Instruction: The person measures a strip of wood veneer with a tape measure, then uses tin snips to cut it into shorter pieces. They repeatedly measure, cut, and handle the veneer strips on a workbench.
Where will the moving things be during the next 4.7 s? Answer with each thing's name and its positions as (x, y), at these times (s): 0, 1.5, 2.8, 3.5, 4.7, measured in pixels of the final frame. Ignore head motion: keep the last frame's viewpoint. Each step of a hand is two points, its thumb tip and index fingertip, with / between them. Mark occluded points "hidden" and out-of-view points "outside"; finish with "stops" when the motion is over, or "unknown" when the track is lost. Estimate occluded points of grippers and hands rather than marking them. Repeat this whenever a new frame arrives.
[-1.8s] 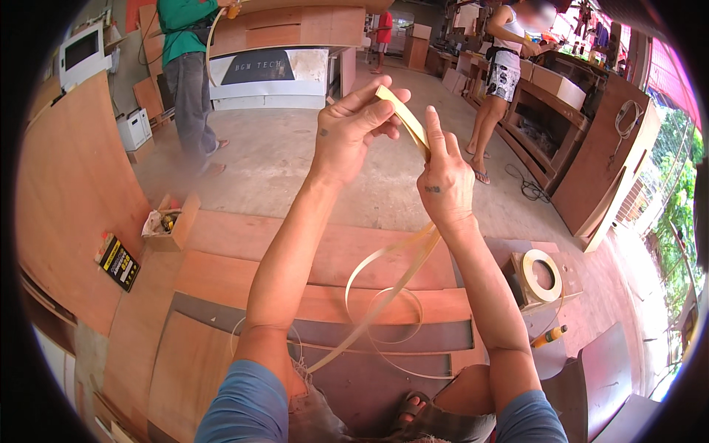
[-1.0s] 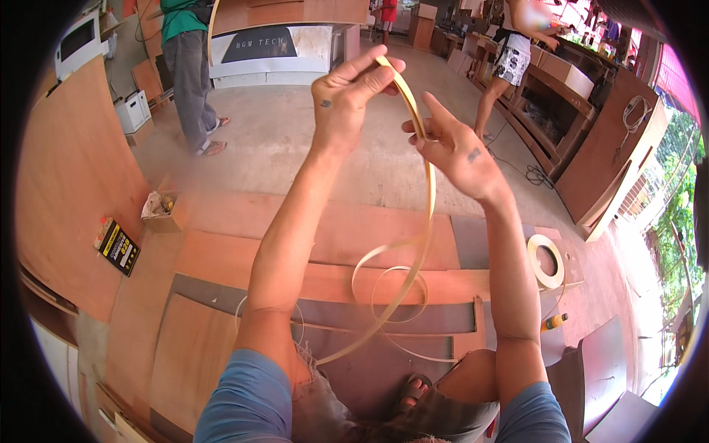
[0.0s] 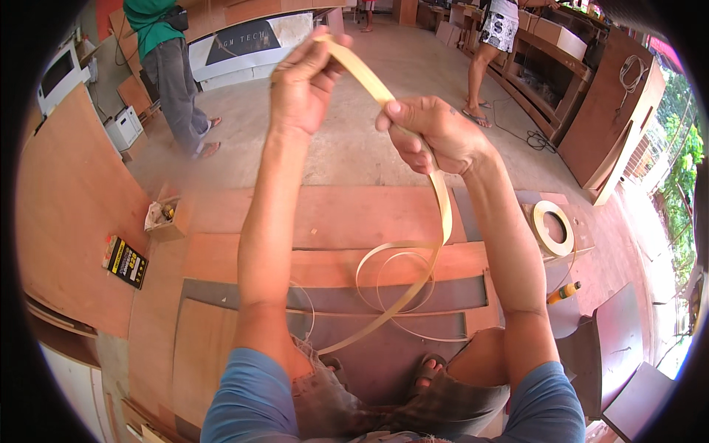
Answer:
pale veneer strip: (377, 89) (397, 159) (383, 109) (347, 121) (295, 292)
left hand: (318, 46)/(324, 29) (326, 56)/(335, 44) (238, 128)/(261, 150) (263, 73)/(282, 75) (79, 270)/(85, 267)
right hand: (389, 100)/(381, 130) (373, 82)/(349, 100) (395, 119)/(396, 139) (383, 142)/(389, 166) (415, 284)/(424, 292)

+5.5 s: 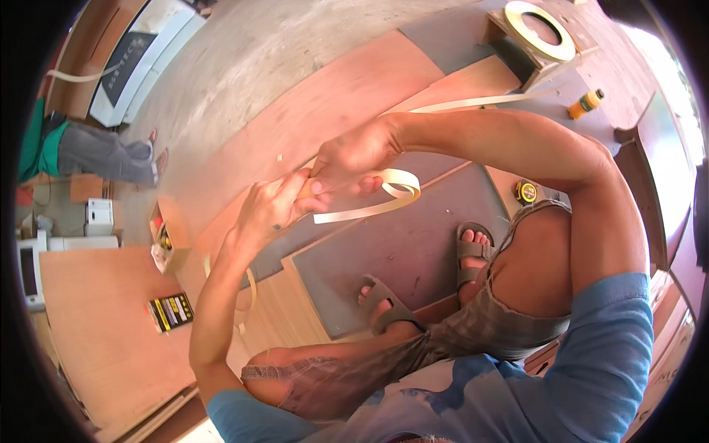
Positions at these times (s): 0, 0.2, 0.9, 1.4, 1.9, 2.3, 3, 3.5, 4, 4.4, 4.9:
pale veneer strip: (308, 186) (306, 154) (370, 186) (371, 200) (422, 201) (422, 201) (431, 199) (425, 203) (421, 210) (423, 182) (428, 164)
red and black tin snips: hidden hidden (562, 208) (562, 208) (562, 208) (562, 208) (562, 208) (562, 208) (562, 208) (562, 208) (565, 231)
left hand: (317, 206)/(304, 170) (267, 183)/(246, 175) (245, 216)/(229, 212) (310, 204)/(312, 176) (423, 204)/(407, 212) (412, 205)/(401, 218) (418, 202)/(411, 216) (421, 204)/(412, 216) (421, 210)/(412, 220) (417, 180)/(414, 191) (421, 162)/(421, 175)
right hand: (319, 200)/(334, 204) (360, 153)/(381, 165) (467, 175)/(471, 189) (433, 198)/(440, 209) (437, 210)/(438, 221) (445, 204)/(446, 214) (452, 189)/(442, 192) (440, 205)/(444, 208) (432, 209)/(437, 214) (533, 206)/(559, 186) (554, 252)/(574, 230)

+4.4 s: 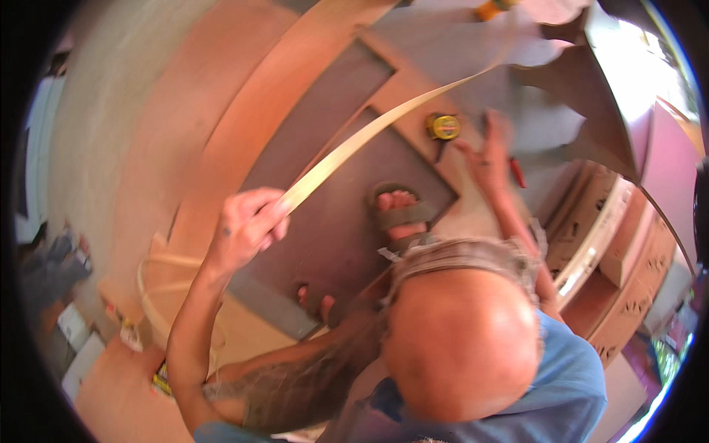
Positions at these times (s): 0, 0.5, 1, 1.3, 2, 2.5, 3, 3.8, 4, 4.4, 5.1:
pale veneer strip: (295, 197) (285, 184) (240, 151) (230, 157) (250, 170) (247, 174) (251, 180) (253, 187) (258, 192) (197, 254) (199, 247)
curled pale veneer strip: hidden hidden hidden hidden hidden hidden hidden hidden hidden (129, 265) (131, 331)
red and black tin snips: (512, 164) (501, 152) (349, 200) (325, 203) (334, 214) (332, 214) (331, 217) (326, 219) (328, 216) (401, 196) (457, 181)
left hand: (285, 202)/(290, 211) (273, 189)/(284, 198) (234, 154)/(247, 157) (222, 162)/(235, 164) (240, 176)/(253, 174) (238, 183)/(250, 179) (247, 186)/(256, 186) (247, 191)/(257, 190) (252, 197)/(261, 197) (268, 228)/(265, 235) (294, 230)/(287, 236)
right hand: (457, 146)/(486, 115) (496, 180)/(514, 148) (406, 246)/(368, 208) (380, 246)/(346, 224) (398, 258)/(347, 239) (396, 258)/(343, 237) (380, 261)/(345, 234) (368, 255)/(343, 235) (364, 253)/(347, 236) (417, 217)/(413, 180) (478, 159)/(488, 130)

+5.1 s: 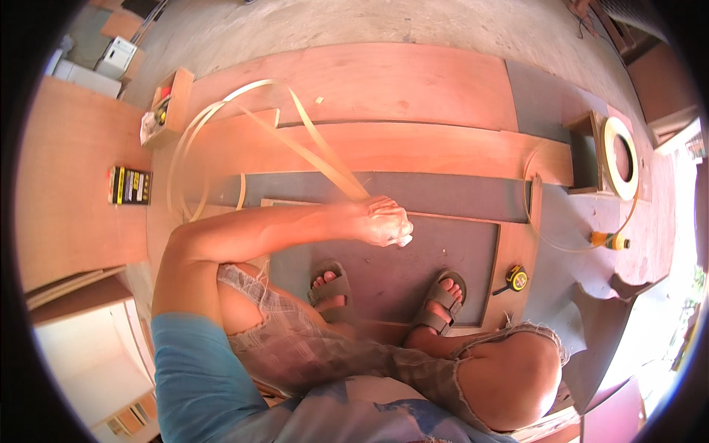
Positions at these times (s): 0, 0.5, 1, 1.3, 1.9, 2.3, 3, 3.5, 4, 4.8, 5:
pale veneer strip: (327, 166) (317, 180) (323, 176) (413, 206) (356, 124) (358, 120) (359, 113) (356, 84) (415, 74) (350, 127) (353, 149)
curled pale veneer strip: (194, 127) (211, 125) (199, 130) (216, 115) (232, 105) (229, 104) (225, 104) (234, 103) (250, 101) (239, 101) (229, 108)
veneer banding roll with its loose end: (620, 157) (620, 157) (620, 157) (620, 157) (620, 157) (624, 161) (618, 191) (582, 152) (453, 41) (366, 198) (349, 197)
red and black tin snips: (490, 314) (508, 327) (508, 327) (508, 327) (508, 327) (508, 327) (508, 327) (508, 327) (508, 327) (508, 327) hidden
left hand: (401, 239)/(390, 237) (405, 241)/(405, 234) (409, 231)/(414, 214) (380, 197)/(389, 184) (352, 152)/(363, 145) (338, 157)/(362, 149) (349, 145)/(358, 151) (368, 101)/(374, 100) (446, 97)/(432, 90) (298, 164)/(294, 187) (288, 150)/(282, 179)
right hand: (515, 314)/(538, 304) (505, 245)/(509, 235) (440, 224)/(435, 233) (450, 230)/(445, 241) (568, 238)/(573, 247) (596, 245)/(592, 243) (662, 217)/(662, 211) (614, 139)/(602, 131) (425, 168)/(424, 117) (439, 220)/(450, 187) (395, 247)/(396, 204)

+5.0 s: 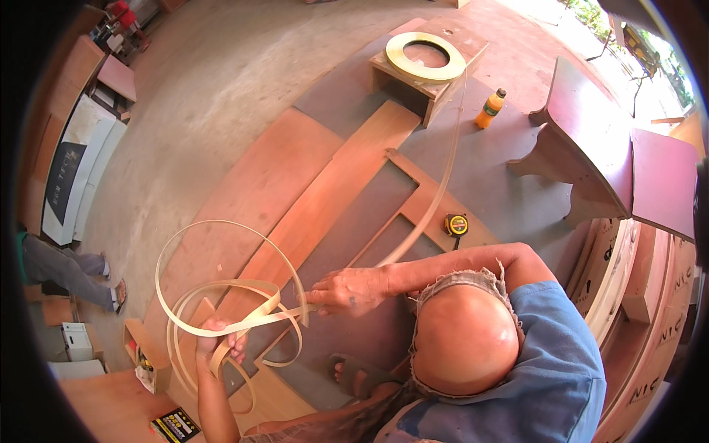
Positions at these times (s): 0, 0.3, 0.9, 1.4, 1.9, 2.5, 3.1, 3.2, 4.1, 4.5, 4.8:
pale veneer strip: (249, 288) (249, 290) (215, 277) (306, 283) (231, 365) (193, 291) (169, 321) (171, 334) (156, 207) (174, 235) (164, 290)
curled pale veneer strip: (173, 327) (174, 325) (154, 355) (151, 381) stops
veneer banding roll with its loose end: (277, 317) (260, 328) (279, 257) (299, 265) (312, 285) (226, 208) (261, 214) (265, 211) (196, 242) (201, 243) (193, 236)
left hand: (217, 325)/(232, 344) (242, 326)/(253, 349) (232, 297)/(229, 277) (326, 300)/(324, 280) (135, 406)/(132, 398) (128, 275)/(124, 276) (97, 377)/(95, 374) (104, 394)/(101, 391) (67, 265)/(69, 236) (74, 266)/(81, 244) (74, 241)/(98, 234)
right hand: (329, 317)/(301, 294) (308, 333)/(281, 313) (289, 278)/(271, 272) (280, 277)/(272, 256) (349, 292)/(327, 287) (176, 223)/(183, 232) (266, 239)/(281, 239) (278, 232)/(290, 232) (204, 276)/(219, 295) (234, 282)/(248, 289) (140, 209)/(155, 202)

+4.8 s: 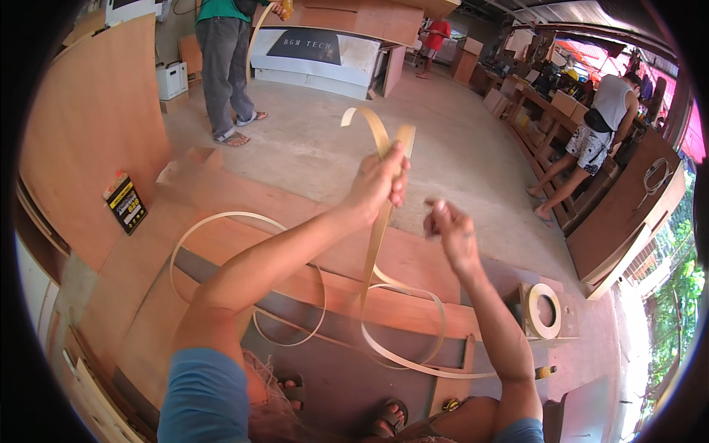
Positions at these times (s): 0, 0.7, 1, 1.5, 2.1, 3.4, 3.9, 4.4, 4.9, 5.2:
pale veneer strip: (382, 238) (437, 161) (407, 166) (380, 191) (446, 173) (438, 182) (443, 187) (455, 182) (402, 163) (382, 163)
veneer banding roll with its loose end: (377, 233) (456, 189) (430, 202) (430, 198) (444, 190) (436, 203) (440, 204) (453, 196) (406, 191) (394, 197)
left hand: (399, 143)/(405, 168) (409, 121)/(430, 131) (390, 117)/(402, 116) (382, 110)/(391, 93) (442, 124)/(450, 75) (437, 136)/(456, 104) (441, 151)/(467, 117) (447, 156)/(469, 124) (377, 81)/(381, 77) (332, 74)/(337, 74)
right hand: (433, 206)/(421, 207) (449, 186)/(436, 185) (432, 195)/(419, 189) (429, 206)/(417, 184) (434, 209)/(424, 183) (434, 215)/(403, 231) (437, 214)/(399, 205) (456, 196)/(427, 185) (407, 208)/(393, 222) (404, 210)/(389, 233)

